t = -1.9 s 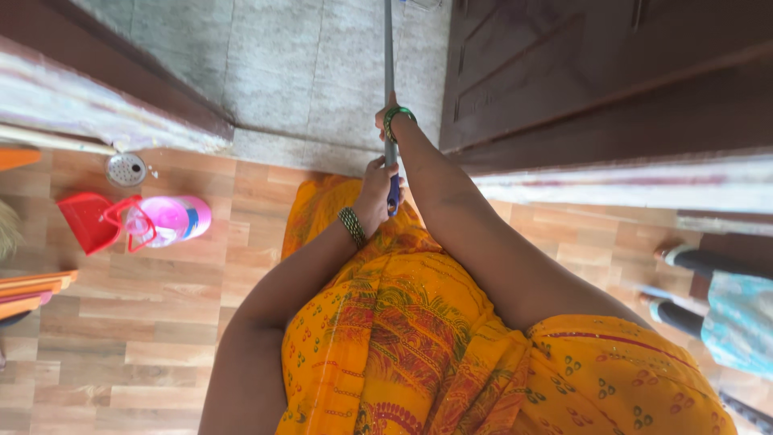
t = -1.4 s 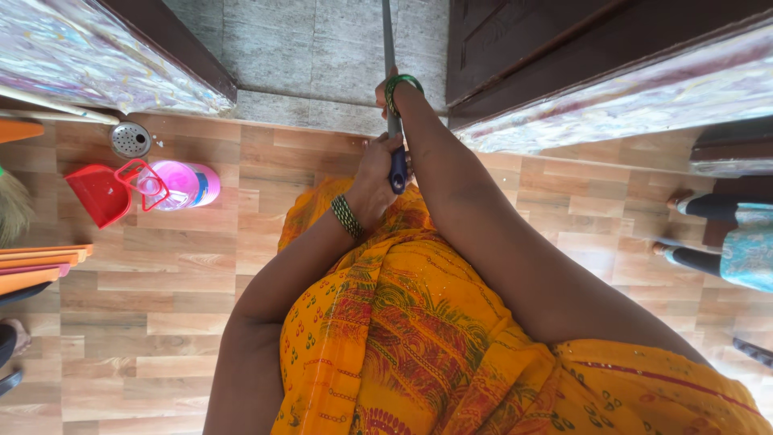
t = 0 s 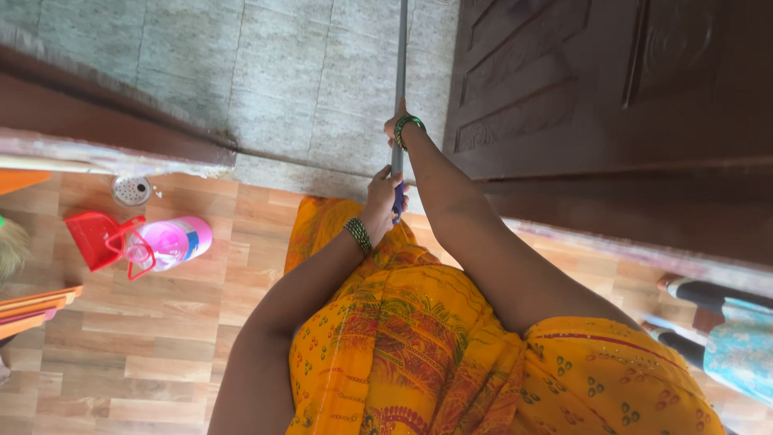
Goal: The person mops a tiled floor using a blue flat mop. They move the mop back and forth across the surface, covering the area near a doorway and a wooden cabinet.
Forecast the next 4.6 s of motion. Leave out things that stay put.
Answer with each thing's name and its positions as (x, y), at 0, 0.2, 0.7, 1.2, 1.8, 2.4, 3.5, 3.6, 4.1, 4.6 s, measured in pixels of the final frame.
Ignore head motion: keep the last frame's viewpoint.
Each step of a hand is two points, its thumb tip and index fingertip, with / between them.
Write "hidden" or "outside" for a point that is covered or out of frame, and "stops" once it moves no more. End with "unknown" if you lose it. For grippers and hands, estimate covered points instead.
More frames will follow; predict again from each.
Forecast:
blue flat mop with grey handle: (401, 80) (390, 114) (379, 176) (393, 119) (408, 72) (385, 157) (404, 95) (406, 85) (398, 107) (376, 204)
left hand: (400, 174)/(394, 166) (389, 204)/(386, 195) (378, 263)/(380, 251) (390, 206)/(385, 199) (410, 162)/(403, 155) (384, 247)/(382, 237) (409, 183)/(403, 177) (411, 175)/(405, 169) (397, 197)/(393, 191) (378, 298)/(380, 291)
right hand: (392, 128)/(406, 98) (380, 152)/(393, 125) (375, 194)/(395, 168) (362, 165)/(383, 173) (400, 121)/(417, 89) (377, 183)/(394, 153) (390, 116)/(389, 128) (397, 133)/(412, 101) (387, 147)/(407, 115) (372, 222)/(389, 191)

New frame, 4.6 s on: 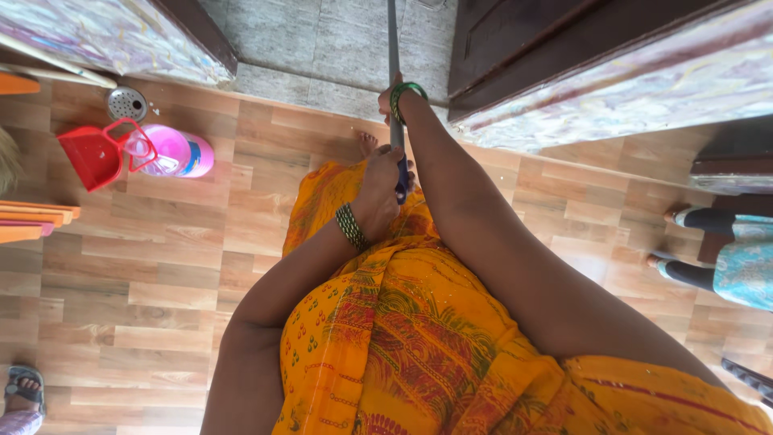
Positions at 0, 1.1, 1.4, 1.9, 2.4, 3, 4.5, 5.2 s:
blue flat mop with grey handle: (394, 63) outside outside (389, 66) (395, 54) (400, 15) (388, 81) (400, 26)
left hand: (400, 148)/(401, 148) (421, 54)/(414, 56) (411, 69)/(405, 69) (393, 152)/(390, 151) (406, 143)/(402, 140) (412, 111)/(406, 110) (396, 180)/(395, 178) (410, 116)/(407, 118)
right hand: (386, 103)/(403, 72) (400, 34)/outside (394, 44)/(410, 9) (381, 109)/(398, 75) (395, 114)/(392, 99) (396, 79)/(400, 72) (386, 133)/(392, 124) (395, 88)/(401, 81)

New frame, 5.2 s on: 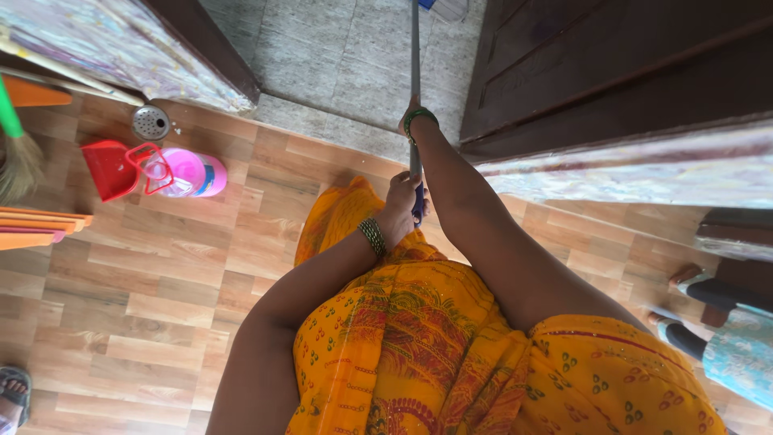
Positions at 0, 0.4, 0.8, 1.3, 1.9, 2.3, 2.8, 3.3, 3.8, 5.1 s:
blue flat mop with grey handle: (415, 85) (394, 144) (388, 170) (410, 91) (428, 30) (407, 76) (389, 144) (414, 76) (431, 18) (417, 82)
left hand: (418, 174)/(414, 174) (393, 241)/(394, 239) (390, 266)/(391, 264) (409, 186)/(408, 186) (425, 120)/(419, 119) (405, 166)/(404, 166) (399, 224)/(403, 228) (420, 165)/(426, 175) (438, 106)/(445, 122) (422, 170)/(426, 183)
right hand: (406, 136)/(413, 129) (392, 185)/(399, 175) (391, 204)/(398, 192) (406, 144)/(411, 134) (418, 90)/(422, 80) (401, 127)/(406, 115) unknown

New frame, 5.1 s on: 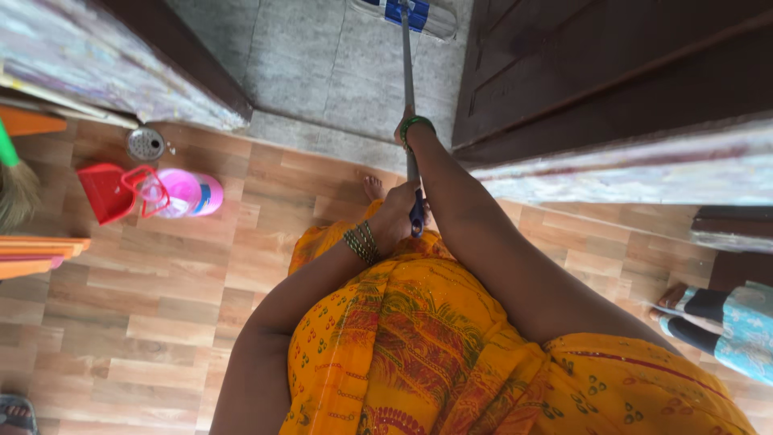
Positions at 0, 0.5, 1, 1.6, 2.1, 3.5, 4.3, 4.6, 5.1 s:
blue flat mop with grey handle: (409, 94) (430, 27) (417, 41) (401, 120) (403, 83) (387, 106) (378, 62) (377, 7) (362, 14)
left hand: (418, 180)/(424, 193) (438, 107)/(446, 122) (417, 126)/(424, 143) (417, 203)/(424, 217) (409, 168)/(402, 160) (402, 194)/(395, 186) (391, 147)/(383, 144) (394, 91)/(387, 91) (369, 106)/(363, 103)
right hand: (403, 138)/(410, 103) (420, 81)/(427, 46) (405, 96)/(414, 62) (396, 154)/(407, 123) (396, 125)/(408, 93) (384, 144)/(395, 106) (376, 110)/(387, 73) (379, 72)/(386, 31) (357, 72)/(367, 31)

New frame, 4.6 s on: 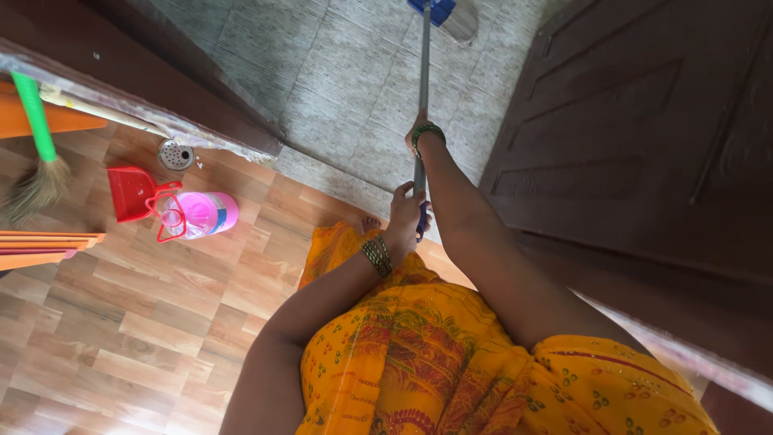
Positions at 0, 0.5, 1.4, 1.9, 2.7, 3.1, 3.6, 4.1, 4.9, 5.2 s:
blue flat mop with grey handle: (424, 97) (409, 99) (357, 202) (366, 126) (359, 87) (337, 167) (327, 192) (327, 97) (327, 83) (324, 139)
left hand: (422, 191)/(416, 185) (396, 197)/(391, 188) (351, 312)/(356, 305) (367, 224)/(360, 215) (355, 184)/(354, 175) (335, 276)/(336, 260) (329, 305)/(328, 291) (339, 193)/(338, 187) (346, 176)/(344, 170) (336, 239)/(335, 230)
right hand: (414, 146)/(430, 107) (393, 142)/(411, 105) (357, 217)/(367, 205) (362, 161)/(373, 135) (353, 131)/(365, 91) (337, 194)/(353, 186) (336, 209)/(343, 190) (333, 136)/(336, 101) (339, 127)/(348, 87) (338, 184)/(339, 133)

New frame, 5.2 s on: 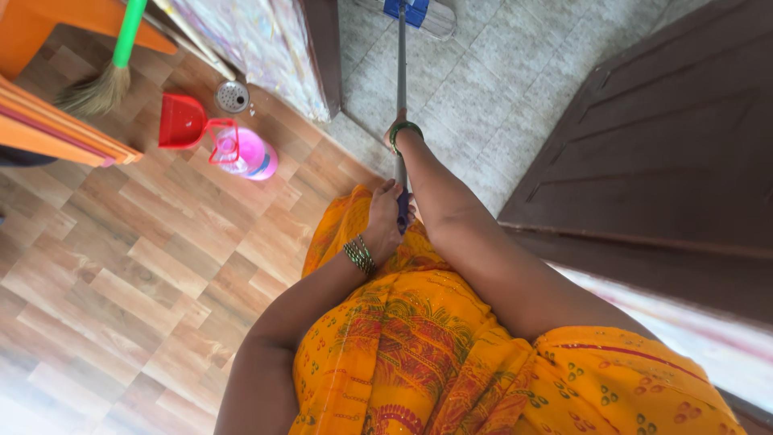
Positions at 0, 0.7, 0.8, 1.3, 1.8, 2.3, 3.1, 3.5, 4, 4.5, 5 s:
blue flat mop with grey handle: (402, 97) (397, 128) (400, 107) (419, 18) (406, 45) (392, 124) (406, 71) (426, 8) (414, 41) (401, 129) (406, 125)
left hand: (399, 186)/(396, 180) (405, 212)/(402, 211) (405, 193)/(402, 192) (430, 89)/(425, 93) (403, 136)/(402, 133) (390, 212)/(390, 211) (408, 160)/(400, 154) (436, 82)/(427, 81) (415, 136)/(407, 127) (393, 213)/(389, 212) (399, 213)/(395, 207)
right hand: (394, 149)/(407, 102) (395, 171)/(412, 131) (395, 140)/(414, 115) (412, 63)/(428, 38) (394, 96)/(408, 68) (386, 158)/(408, 129) (397, 118)/(418, 90) (416, 60)/(436, 31) (402, 98)/(422, 66) (392, 159)/(416, 137) (396, 160)/(420, 137)

